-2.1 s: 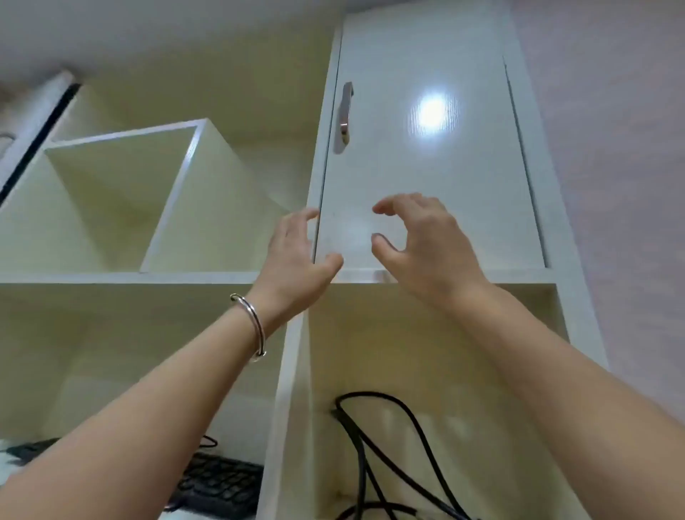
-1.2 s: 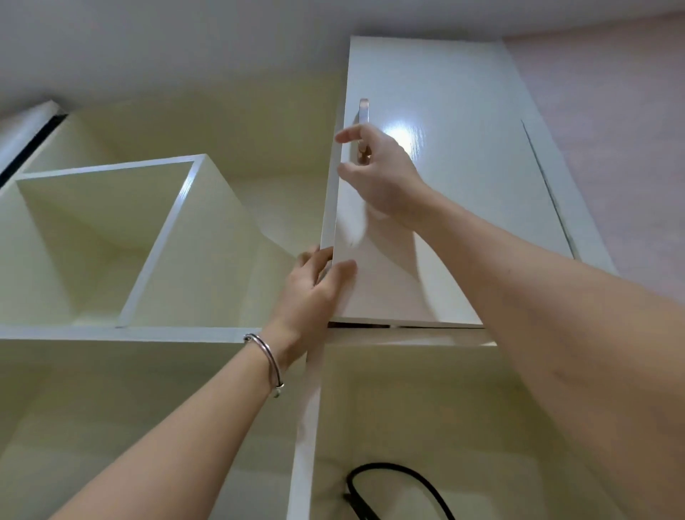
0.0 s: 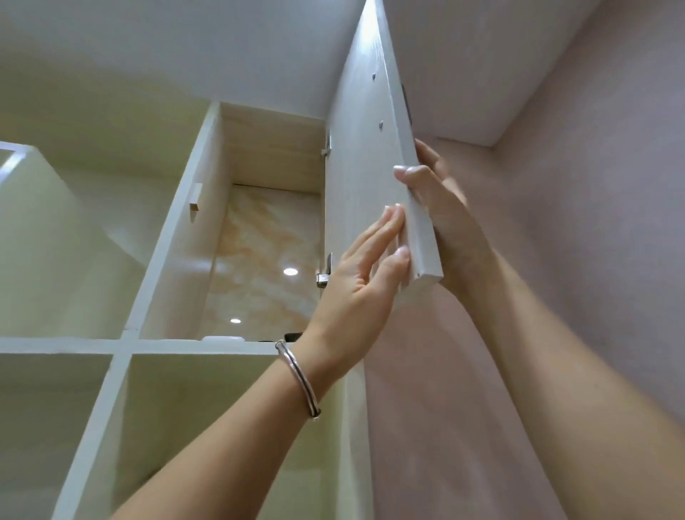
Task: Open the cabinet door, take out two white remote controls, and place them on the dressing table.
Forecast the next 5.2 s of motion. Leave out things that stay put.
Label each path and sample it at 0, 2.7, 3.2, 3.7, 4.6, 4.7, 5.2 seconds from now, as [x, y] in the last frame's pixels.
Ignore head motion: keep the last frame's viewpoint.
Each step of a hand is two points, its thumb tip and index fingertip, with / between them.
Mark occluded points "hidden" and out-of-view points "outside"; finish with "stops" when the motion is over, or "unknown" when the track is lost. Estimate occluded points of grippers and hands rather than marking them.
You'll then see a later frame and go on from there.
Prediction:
white cabinet door, right-hinged: [369, 161] [361, 204] [361, 204] [361, 204] hidden hidden hidden
white remote with red face: hidden hidden [202, 311] outside hidden hidden hidden
white remote with red face: hidden [261, 332] [276, 292] [131, 294] hidden hidden hidden
left hand: [407, 249]/[408, 202] [208, 333]/[189, 344] [220, 309]/[199, 317] outside unknown
right hand: [396, 168]/[396, 140] [243, 332]/[252, 334] [252, 273]/[258, 274] [74, 301]/[105, 272] unknown

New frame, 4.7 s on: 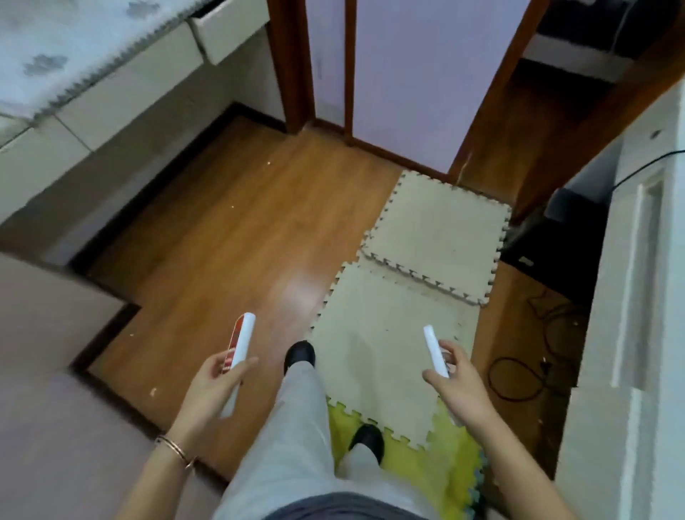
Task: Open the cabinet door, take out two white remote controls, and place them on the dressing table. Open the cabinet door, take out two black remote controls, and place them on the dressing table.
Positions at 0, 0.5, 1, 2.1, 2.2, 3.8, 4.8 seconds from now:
white remote with red face: [238, 362] [129, 287] [143, 195] outside outside outside hidden
white remote with red face: [437, 358] [290, 233] [264, 151] [58, 3] [43, 7] outside hidden
left hand: [257, 355]/[245, 351] [142, 278]/[136, 290] [152, 188]/[152, 200] [10, 56]/outside [6, 55]/outside outside [236, 169]/[236, 175]
right hand: [426, 370]/[434, 340] [290, 247]/[299, 234] [265, 162]/[273, 158] [67, 22]/[63, 16] [53, 24]/[51, 19] [48, 43]/[57, 45] [259, 283]/[260, 278]

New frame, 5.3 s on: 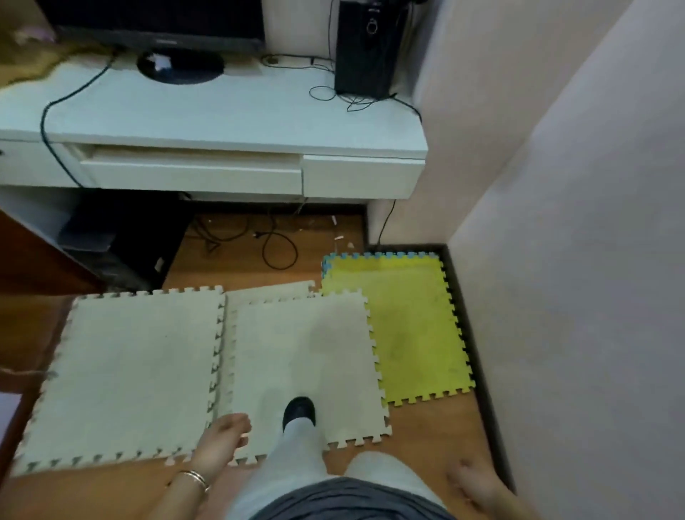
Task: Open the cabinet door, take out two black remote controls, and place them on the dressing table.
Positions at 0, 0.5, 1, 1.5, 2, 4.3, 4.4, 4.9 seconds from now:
left hand: [249, 424]/[253, 422] [275, 340]/[277, 345] [357, 232]/[363, 229] [354, 222]/[352, 231] [364, 34]/[367, 32] unknown

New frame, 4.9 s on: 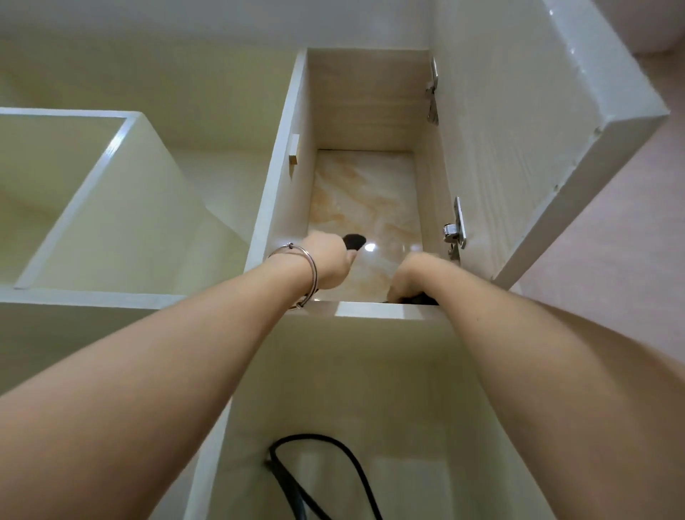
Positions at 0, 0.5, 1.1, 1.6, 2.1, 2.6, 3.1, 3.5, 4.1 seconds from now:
slim black remote: [351, 243] [63, 234] hidden hidden hidden hidden hidden hidden hidden
black remote with colored buttons: [420, 299] [321, 252] hidden hidden hidden hidden hidden hidden hidden
left hand: [356, 242]/[331, 256] [128, 229]/[109, 243] unknown
right hand: [397, 301]/[408, 304] [285, 248]/[304, 251] unknown

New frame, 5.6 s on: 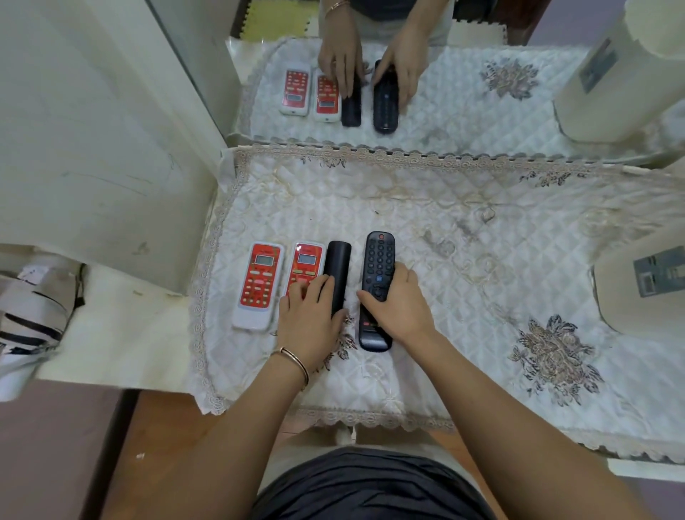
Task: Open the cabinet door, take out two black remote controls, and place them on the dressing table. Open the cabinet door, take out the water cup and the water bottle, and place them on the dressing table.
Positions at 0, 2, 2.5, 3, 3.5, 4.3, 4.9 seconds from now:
right hand: [360, 288]/[390, 263] outside outside unknown

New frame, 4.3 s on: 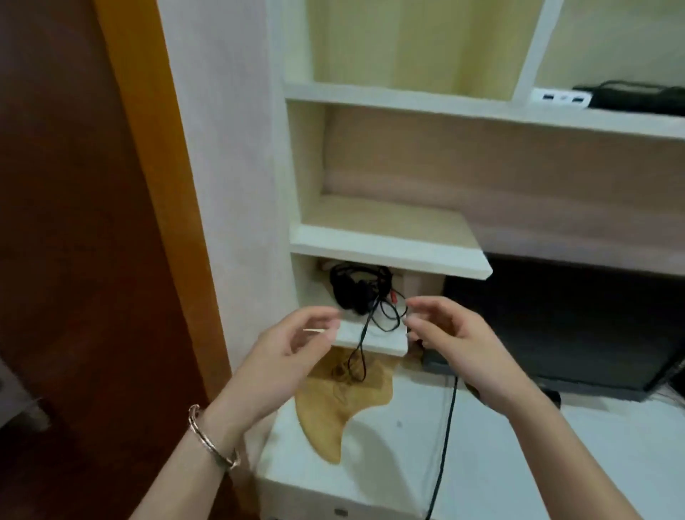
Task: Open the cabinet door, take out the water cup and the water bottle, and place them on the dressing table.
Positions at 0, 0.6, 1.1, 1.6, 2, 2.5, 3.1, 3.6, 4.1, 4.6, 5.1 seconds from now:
left hand: [335, 328]/[346, 314] outside outside unknown
right hand: [406, 317]/[399, 302] outside outside unknown

